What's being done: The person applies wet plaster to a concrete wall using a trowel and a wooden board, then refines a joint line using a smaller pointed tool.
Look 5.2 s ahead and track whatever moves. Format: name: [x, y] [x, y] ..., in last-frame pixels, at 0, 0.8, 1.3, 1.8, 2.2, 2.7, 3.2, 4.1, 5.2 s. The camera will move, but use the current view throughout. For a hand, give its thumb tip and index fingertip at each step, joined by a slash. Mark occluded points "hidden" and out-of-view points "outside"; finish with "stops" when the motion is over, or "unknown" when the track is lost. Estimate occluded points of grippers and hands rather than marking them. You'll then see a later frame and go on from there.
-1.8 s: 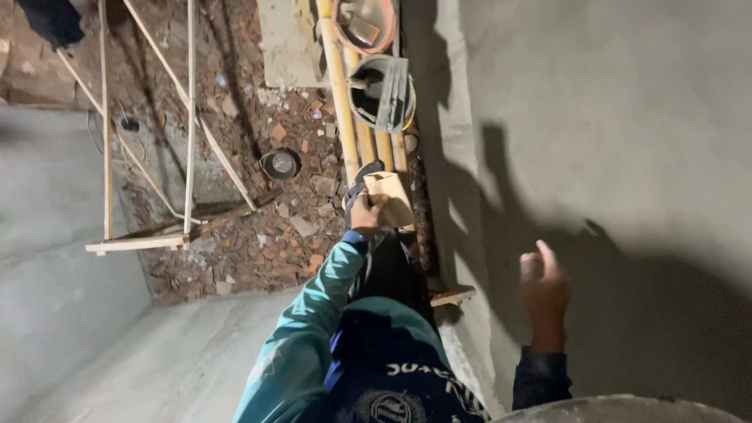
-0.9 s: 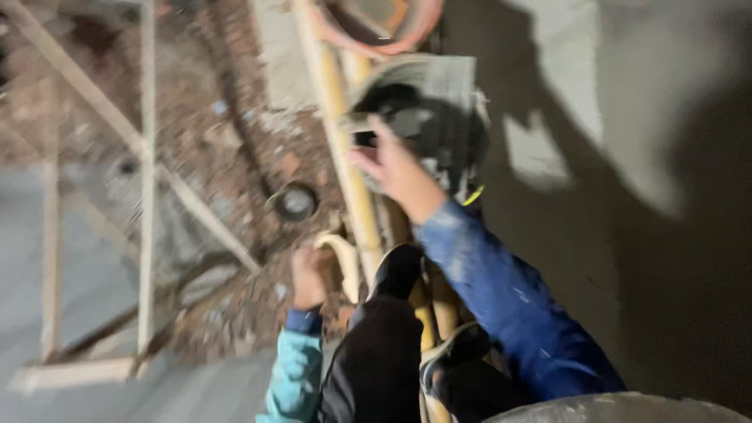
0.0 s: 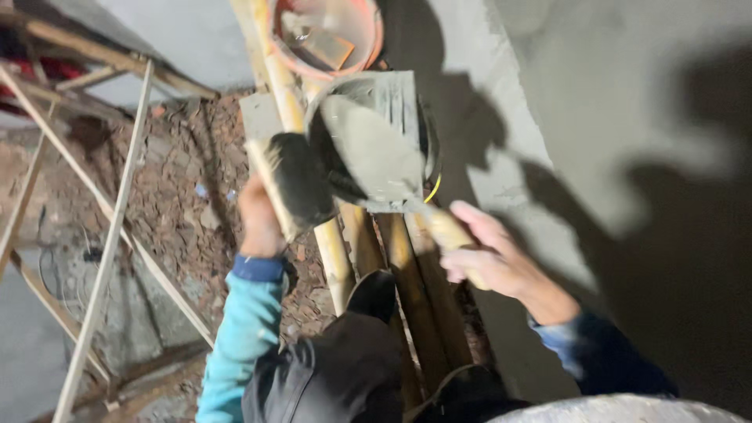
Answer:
folded brown paper pad: [289, 183] [355, 193] [377, 186] [379, 170] [371, 169] [332, 208] stops
pointed trowel with wooden handle: [397, 179] [569, 80] [554, 65] [539, 83] [534, 91] [528, 110] [482, 122] [487, 180] [387, 194]
gray rectangular plastering float: [397, 135] [397, 135] [397, 135] [397, 135] [397, 135] [397, 48] [380, 70] [338, 86] [295, 87]
left hand: [269, 175]/[283, 164] [347, 151]/[358, 177] [366, 183]/[369, 168] [367, 176]/[373, 161] [368, 179]/[377, 161] [421, 108]/[388, 87] [347, 109]/[371, 102] [344, 103]/[366, 78] [298, 118]/[312, 101]
right hand: [443, 257]/[438, 225] [558, 149]/[567, 153] [546, 134]/[546, 134] [534, 151]/[539, 149] [535, 159]/[540, 148] [508, 188]/[531, 168] [460, 178]/[480, 172] [466, 224]/[471, 221] [416, 234]/[414, 215]

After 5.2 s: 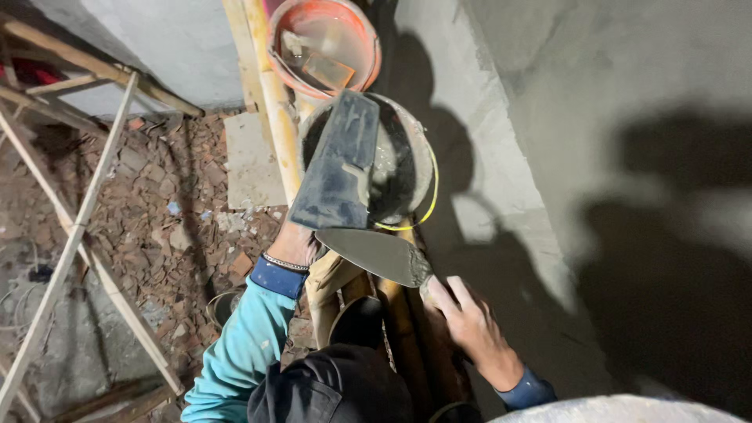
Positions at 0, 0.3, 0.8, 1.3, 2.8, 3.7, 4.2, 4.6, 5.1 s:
pointed trowel with wooden handle: [390, 263] [421, 182] [423, 181] [534, 240] [577, 173] [564, 165] [556, 160] [541, 146] [531, 128]
gray rectangular plastering float: [340, 162] [349, 197] [339, 177] [347, 179] [385, 158] stops
left hand: [318, 190]/[329, 176] [318, 201]/[329, 194] [310, 204]/[318, 200] [336, 222]/[316, 198] [442, 193]/[437, 150] [696, 176]/[679, 161] [549, 213]/[548, 214] [543, 167]/[538, 175] [528, 157]/[527, 165]
right hand: [432, 300]/[430, 280] [442, 236]/[447, 213] [434, 240]/[442, 224] [534, 295]/[540, 282] [547, 213]/[557, 208] [534, 206]/[542, 226] [532, 226]/[551, 198] [644, 152]/[666, 103] [643, 113]/[651, 71]

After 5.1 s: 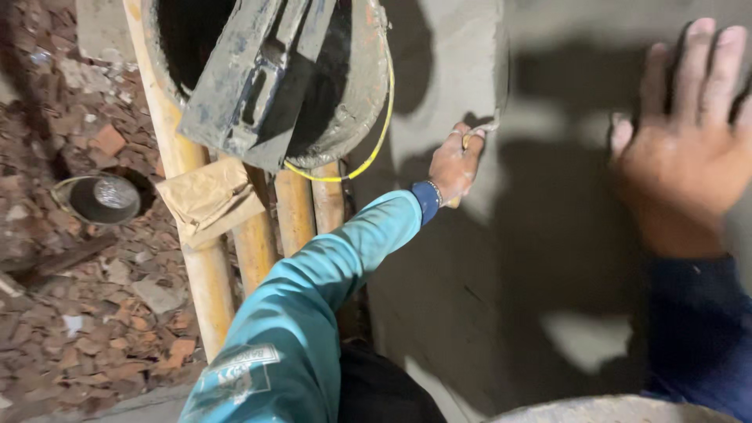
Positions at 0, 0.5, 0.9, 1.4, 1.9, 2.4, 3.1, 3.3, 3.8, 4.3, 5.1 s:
pointed trowel with wooden handle: [496, 94] [485, 90] [483, 89] [472, 73] [494, 115] [491, 112] [485, 119] [484, 117] [469, 94] [480, 102] [467, 160]
left hand: [479, 131]/[475, 140] [475, 111]/[474, 123] [473, 112]/[470, 123] [469, 93]/[472, 109] [481, 144]/[478, 154] [477, 144]/[474, 154] [470, 146]/[467, 155] [469, 147]/[467, 155] [454, 117]/[452, 123] [465, 124]/[458, 129] [451, 186]/[448, 196]
right hand: [626, 132]/[666, 78] [627, 131]/[645, 79] [622, 131]/[639, 83] [620, 144]/[636, 98] [629, 139]/[642, 97] [612, 126]/[626, 91] [613, 141]/[622, 100] [606, 132]/[617, 94] [604, 139]/[612, 102] [607, 134]/[616, 92] [605, 153]/[612, 116]

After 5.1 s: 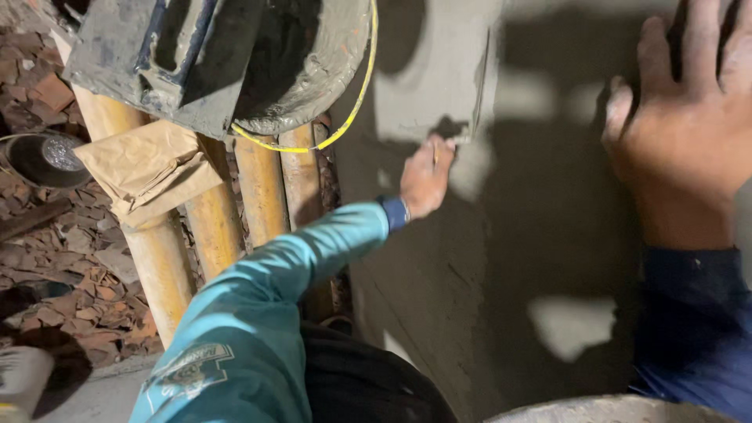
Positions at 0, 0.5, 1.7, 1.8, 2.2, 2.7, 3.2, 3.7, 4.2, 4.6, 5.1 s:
pointed trowel with wooden handle: [475, 108] [478, 124] [496, 120] [495, 117] [501, 125] [490, 102] [494, 163] [496, 173] [486, 163] [495, 195] [532, 200]
left hand: [452, 138]/[447, 149] [460, 161]/[454, 170] [478, 153]/[474, 165] [476, 152]/[474, 166] [478, 161]/[473, 171] [471, 139]/[467, 146] [469, 198]/[463, 204] [468, 209]/[463, 215] [458, 202]/[453, 209] [470, 228]/[460, 240] [463, 214]/[453, 220]
right hand: [640, 116]/[661, 67] [620, 114]/[640, 68] [637, 120]/[656, 82] [641, 117]/[660, 79] [636, 118]/[654, 78] [649, 140]/[674, 99] [657, 123]/[675, 91] [650, 125]/[680, 96] [645, 129]/[684, 94] [663, 133]/[701, 103] [629, 194]/[663, 183]

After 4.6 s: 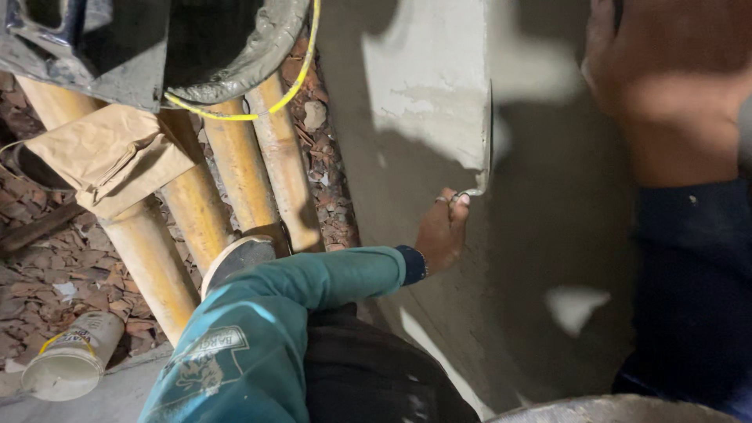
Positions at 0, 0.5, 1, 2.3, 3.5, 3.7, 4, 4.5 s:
pointed trowel with wooden handle: [484, 159] [522, 155] [565, 150] [542, 177] [550, 147] [544, 133] [531, 145] [544, 163]
left hand: [465, 197]/[459, 211] [457, 184]/[451, 193] [397, 157]/[393, 149] [500, 218]/[496, 204] [528, 215]/[532, 173] [529, 200]/[523, 173] [521, 217]/[511, 198] [523, 235]/[521, 190]
right hand: [635, 51]/[668, 8] [621, 125]/[656, 105] [437, 127]/[457, 126] [490, 229]/[506, 224] [480, 200]/[509, 192] [488, 182]/[523, 161] [504, 189]/[490, 195] [509, 212]/[499, 202]

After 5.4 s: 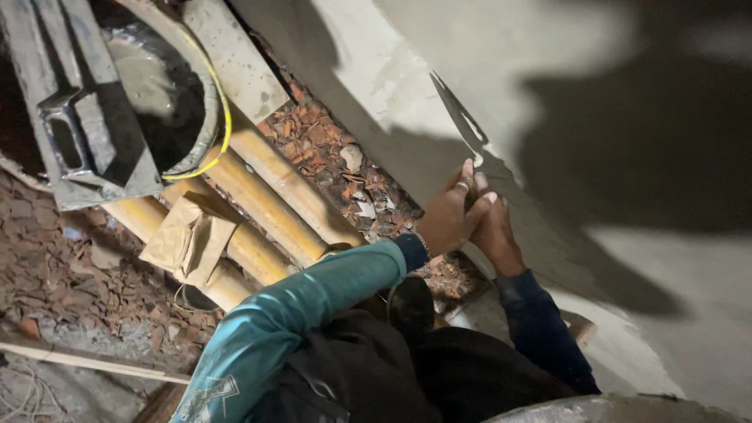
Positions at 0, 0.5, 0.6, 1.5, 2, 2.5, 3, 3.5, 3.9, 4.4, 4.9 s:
pointed trowel with wooden handle: [461, 127] [448, 104] [444, 110] [450, 122] [477, 149] [447, 131] [431, 114] [442, 121] [448, 110] [427, 95] [431, 88]
left hand: [490, 197]/[465, 160] [479, 166]/[472, 156] [471, 169]/[464, 163] [473, 198]/[467, 169] [500, 216]/[485, 200] [477, 187]/[461, 156] [455, 167]/[441, 154] [466, 175]/[456, 166] [457, 177]/[450, 160] [445, 158]/[438, 140] [448, 159]/[436, 140]
right hand: [457, 200]/[467, 174] [470, 158]/[459, 160] [470, 164]/[459, 165] [452, 203]/[458, 181] [467, 220]/[486, 195] [448, 214]/[456, 185] [437, 173]/[437, 184] [435, 191]/[447, 180] [428, 174]/[434, 158] [420, 164]/[427, 154] [414, 173]/[426, 156]

